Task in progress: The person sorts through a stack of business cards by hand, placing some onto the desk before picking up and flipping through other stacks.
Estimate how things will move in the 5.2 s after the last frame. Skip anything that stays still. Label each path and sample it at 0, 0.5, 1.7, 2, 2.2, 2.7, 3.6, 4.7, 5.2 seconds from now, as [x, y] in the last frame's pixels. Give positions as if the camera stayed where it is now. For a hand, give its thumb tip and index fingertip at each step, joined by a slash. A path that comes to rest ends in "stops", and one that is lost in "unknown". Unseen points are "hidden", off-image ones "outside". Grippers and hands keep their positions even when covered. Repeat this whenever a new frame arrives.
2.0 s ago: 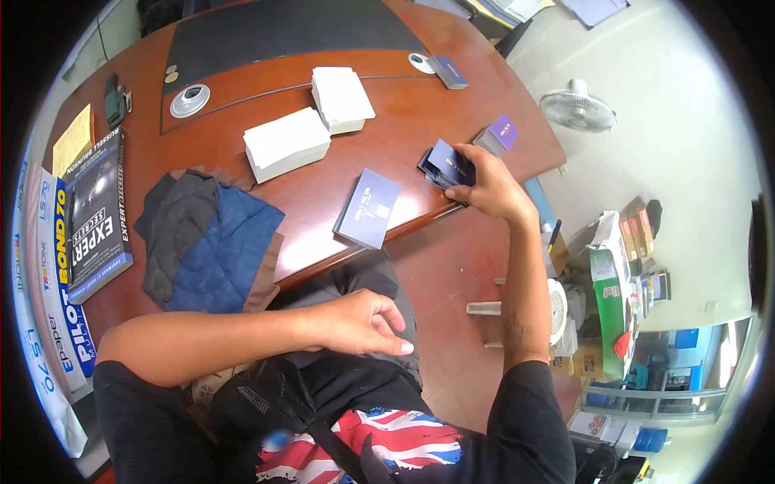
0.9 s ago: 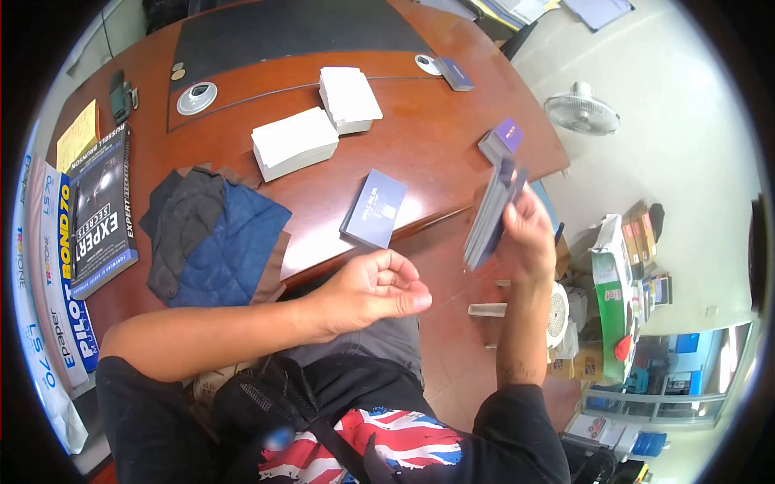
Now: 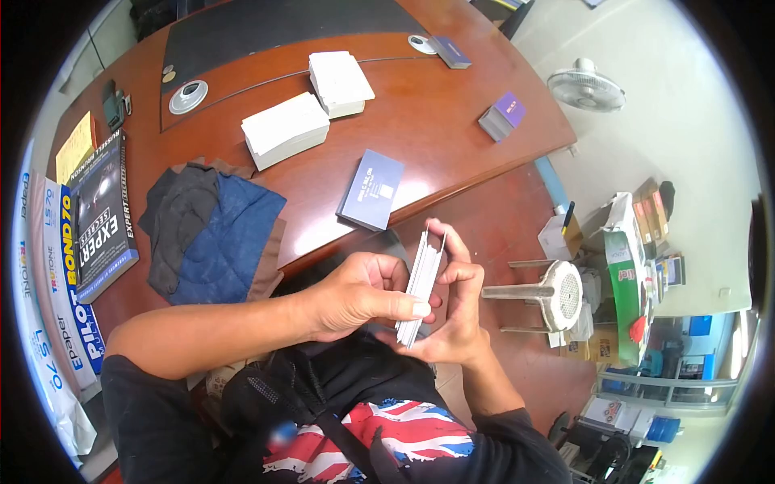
stack of navy business cards: [420, 288] [411, 307] [436, 144] [411, 129] stops
left hand: [417, 309]/[431, 286] [422, 289]/[417, 283] [422, 296]/[403, 308] [401, 344]/[381, 327] [386, 338]/[378, 324] [336, 327]/[341, 315] [333, 327]/[340, 312] [342, 326]/[343, 314] [343, 322]/[342, 311]
right hand: [381, 345]/[439, 276] [375, 349]/[432, 288] [428, 174]/[460, 135] [405, 158]/[426, 119] [434, 139]/[444, 114] [474, 145]/[488, 142] [495, 135]/[508, 85] [449, 58]/[464, 38] [445, 62]/[457, 57]

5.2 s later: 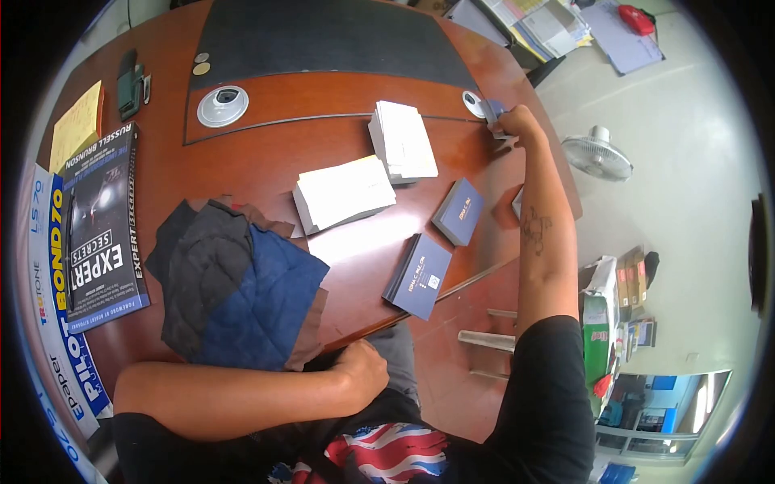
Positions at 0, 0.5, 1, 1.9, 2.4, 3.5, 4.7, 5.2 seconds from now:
thick stack of dark navy business cards: [495, 117] [560, 221] [445, 372] [437, 381] [433, 380] [427, 374] stops
left hand: [358, 381]/[356, 368] [453, 402]/[463, 351] [461, 395]/[470, 353] [455, 393]/[453, 367] [453, 391]/[450, 364] [456, 363]/[453, 365] [452, 381]/[449, 359] [451, 370]/[450, 348]
right hand: [491, 129]/[501, 123] [537, 248]/[547, 205] [425, 413]/[436, 358] [416, 437]/[467, 342] [448, 411]/[455, 342] [441, 395]/[445, 334] [440, 402]/[457, 338] [440, 391]/[448, 377]

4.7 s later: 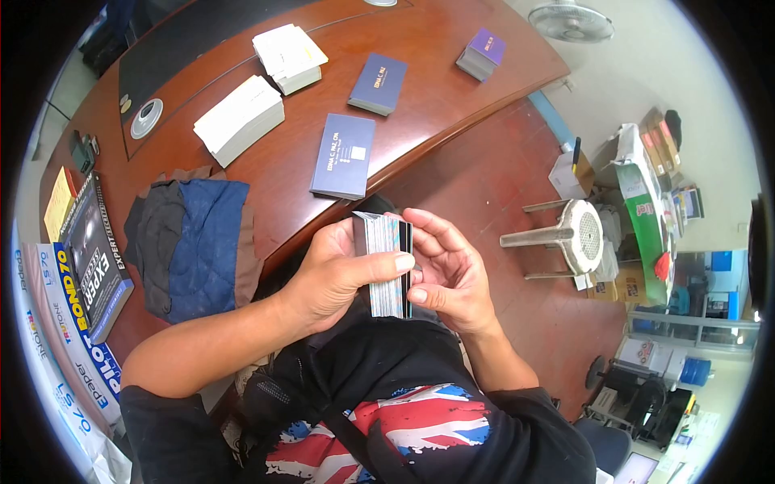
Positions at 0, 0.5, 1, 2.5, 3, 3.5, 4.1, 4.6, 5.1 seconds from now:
left hand: [403, 259]/[401, 235] [400, 247]/[402, 223] stops
right hand: [409, 295]/[411, 210] [411, 283]/[409, 260] [404, 294]/[417, 254] [410, 280]/[412, 256] [399, 293]/[406, 255] stops

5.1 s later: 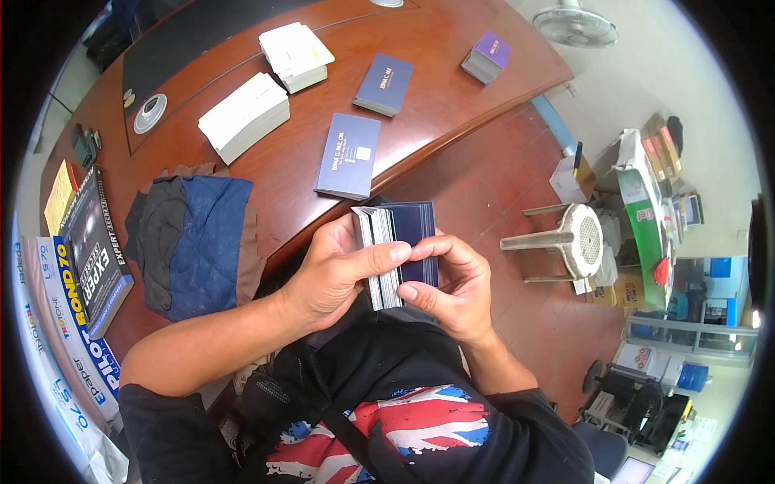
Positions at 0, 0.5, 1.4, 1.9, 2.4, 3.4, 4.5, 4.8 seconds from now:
thick stack of dark navy business cards: [394, 253] [395, 253] [389, 279] [400, 280] [390, 270] [389, 264] [402, 285] [392, 279]
left hand: [402, 244]/[408, 222] [396, 245]/[405, 224] [412, 274]/[425, 253] [425, 283]/[425, 256] [424, 273]/[423, 249] [414, 261]/[414, 232] [416, 268]/[408, 236] [412, 267]/[404, 235]
right hand: [398, 294]/[409, 257] [403, 291]/[415, 252] [383, 330]/[407, 204] [380, 323]/[444, 199] [418, 297]/[426, 204] [410, 297]/[424, 230] [376, 334]/[457, 206] [374, 328]/[453, 207]

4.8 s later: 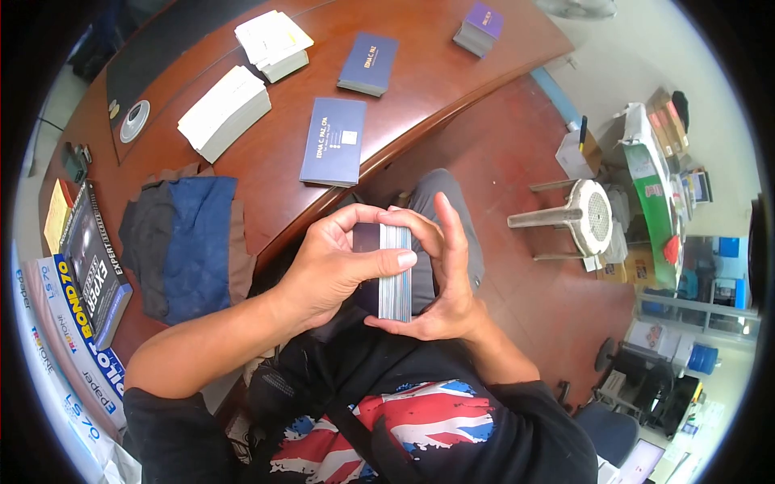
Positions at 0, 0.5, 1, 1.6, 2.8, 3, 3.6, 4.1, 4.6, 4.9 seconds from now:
thick stack of dark navy business cards: [385, 270] [384, 265] [383, 258] [388, 256] [385, 248] stops
left hand: [406, 256]/[398, 221] [405, 261]/[393, 217] [405, 252]/[387, 215] [405, 249]/[388, 210] [403, 242]/[383, 199] stops
right hand: [371, 321]/[446, 190] [403, 342]/[431, 188] [417, 284]/[417, 254] [425, 273]/[428, 250] [427, 268]/[419, 254] [414, 277]/[413, 252] [413, 282]/[416, 254] [420, 275]/[421, 253] [410, 281]/[416, 255] [415, 276]/[417, 255]

